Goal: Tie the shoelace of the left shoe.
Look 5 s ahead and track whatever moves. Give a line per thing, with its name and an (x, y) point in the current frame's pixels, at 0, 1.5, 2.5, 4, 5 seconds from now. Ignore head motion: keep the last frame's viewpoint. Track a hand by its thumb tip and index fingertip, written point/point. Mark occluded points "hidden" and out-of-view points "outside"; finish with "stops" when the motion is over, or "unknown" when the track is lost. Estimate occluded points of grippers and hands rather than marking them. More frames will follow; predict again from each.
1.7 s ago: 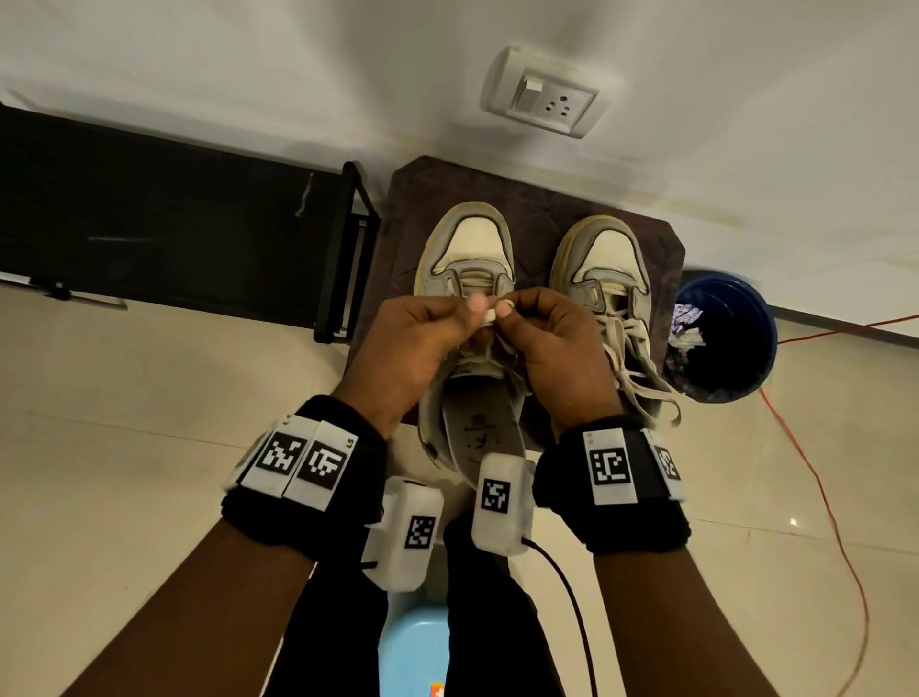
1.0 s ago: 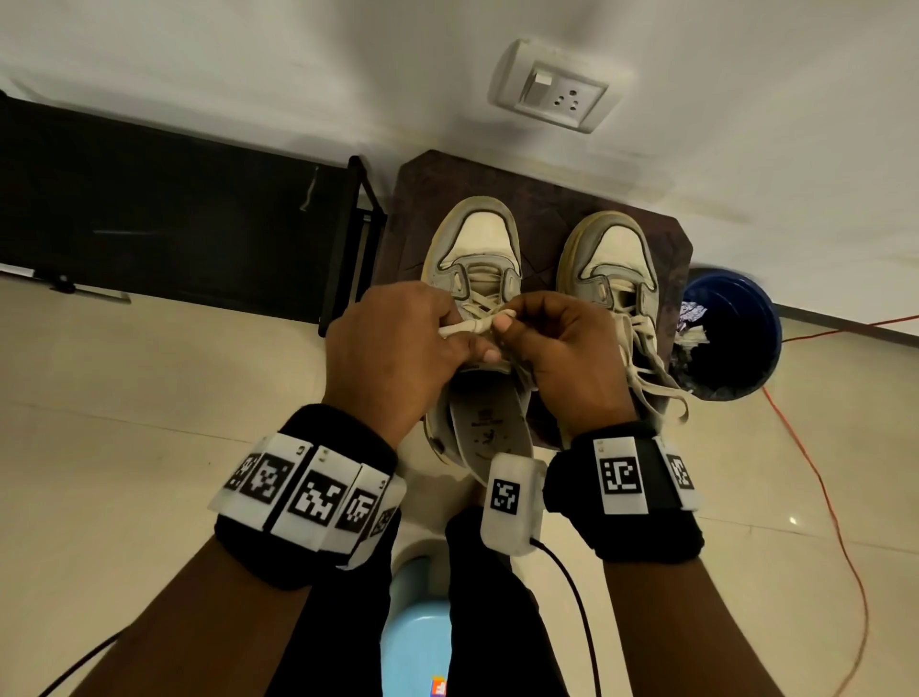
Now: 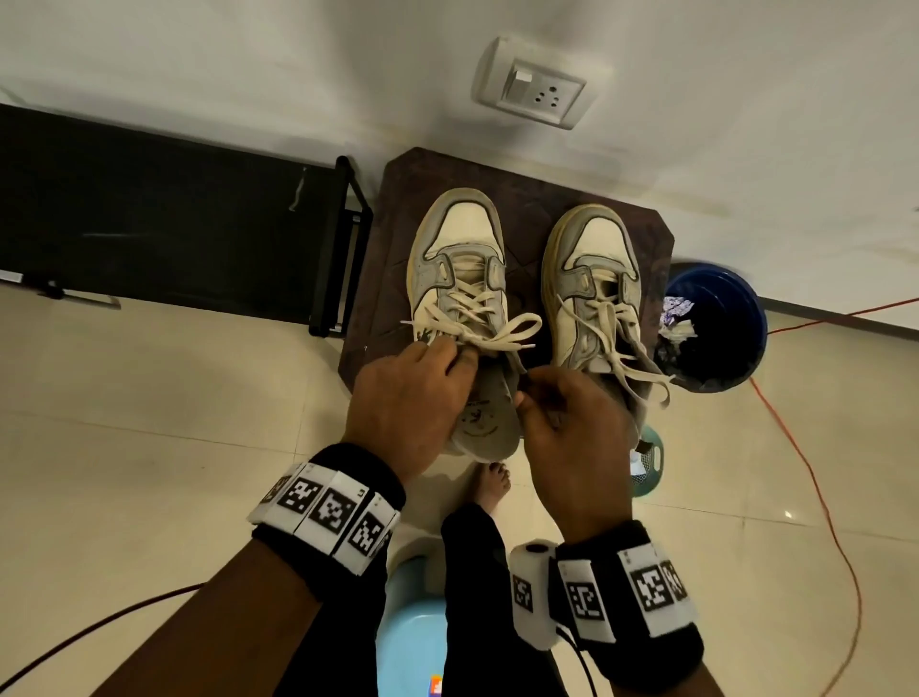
grey and white sneaker: (459, 309) (487, 319) (492, 310) (490, 290) (505, 298)
grey and white sneaker: (593, 306) (593, 306) (593, 306) (593, 306) (680, 331)
left hand: (451, 392)/(458, 362) (465, 380)/(469, 352) (501, 343)/(505, 328) (483, 325)/(491, 318) (629, 379)/(617, 378)
right hand: (521, 392)/(523, 371) (524, 381)/(527, 351) (489, 447)/(466, 422) (464, 431)/(472, 425) (670, 350)/(673, 365)

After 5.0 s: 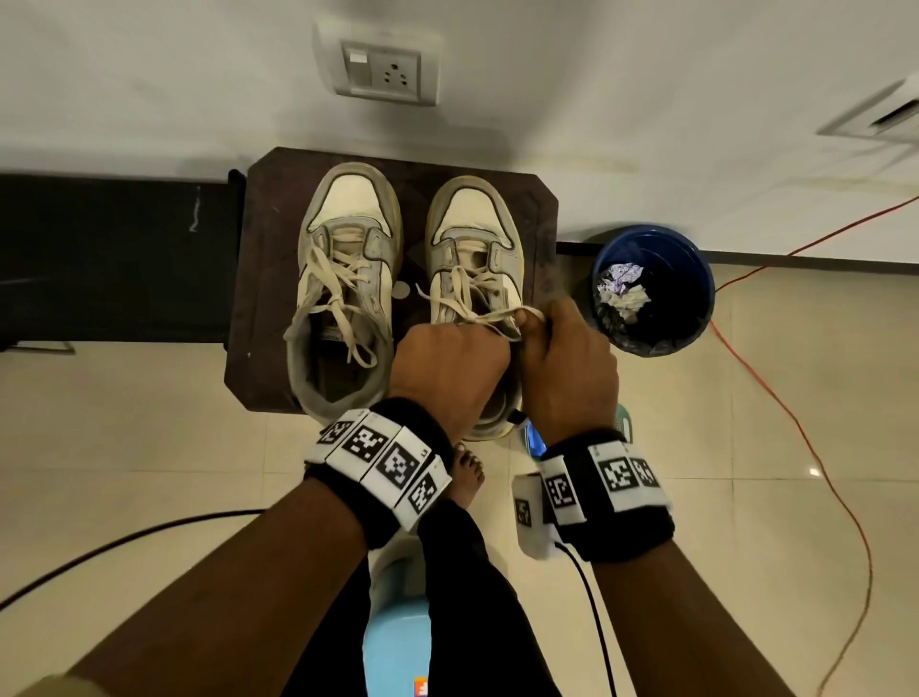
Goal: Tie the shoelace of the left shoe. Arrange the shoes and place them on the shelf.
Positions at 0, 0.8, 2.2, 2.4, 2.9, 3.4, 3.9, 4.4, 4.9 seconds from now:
left hand: (484, 348)/(479, 349) (471, 313)/(471, 310) (476, 314)/(473, 311) (474, 315)/(472, 312) (383, 408)/(381, 387) (441, 398)/(440, 399) (429, 394)/(438, 368) (452, 395)/(439, 380) (453, 384)/(438, 356)
right hand: (526, 312)/(538, 327) (499, 356)/(498, 327) (446, 398)/(445, 387) (426, 375)/(442, 368) (430, 455)/(441, 400) (463, 378)/(458, 377) (441, 382)/(456, 381) (432, 338)/(447, 330) (471, 391)/(457, 375)

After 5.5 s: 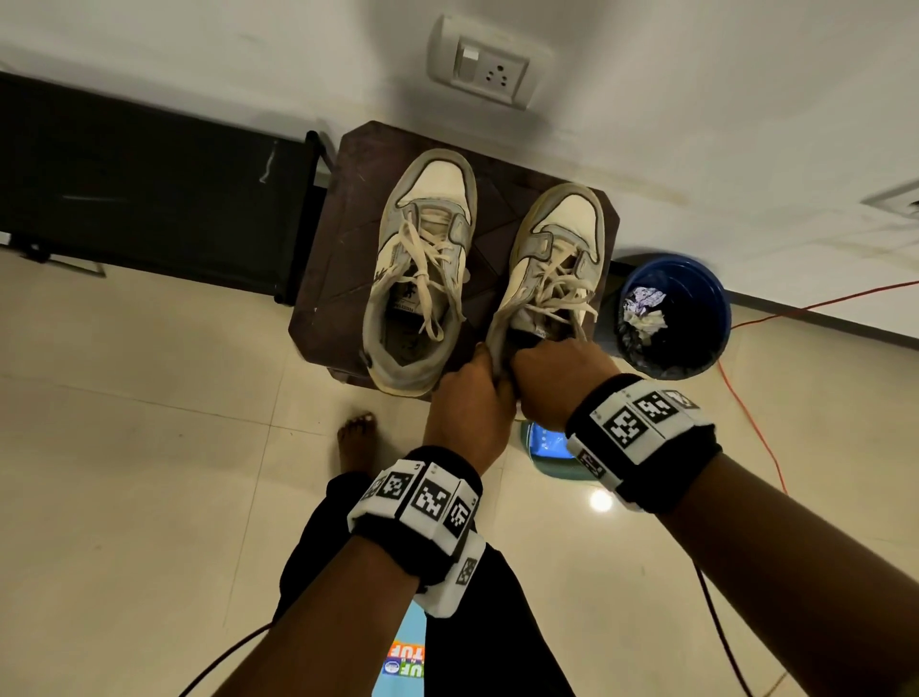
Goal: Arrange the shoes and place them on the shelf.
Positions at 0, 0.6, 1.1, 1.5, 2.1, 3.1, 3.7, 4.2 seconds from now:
grey and white sneaker: (419, 272) (419, 272) (419, 272) (422, 273) (361, 298) outside (63, 155) (54, 144)
grey and white sneaker: (550, 285) (554, 293) (555, 304) (555, 307) (464, 334) outside (94, 158) (89, 152)
left hand: (505, 371)/(497, 358) (503, 369)/(508, 375) (395, 358)/(398, 349) (389, 316)/(372, 308) (305, 360)/(310, 342) outside (14, 192)/(22, 185) outside/(3, 155)
right hand: (519, 388)/(524, 386) (515, 398)/(523, 399) (569, 397)/(582, 376) (558, 356)/(582, 343) (489, 406)/(486, 386) outside (128, 211)/(147, 200) (121, 201)/(154, 199)

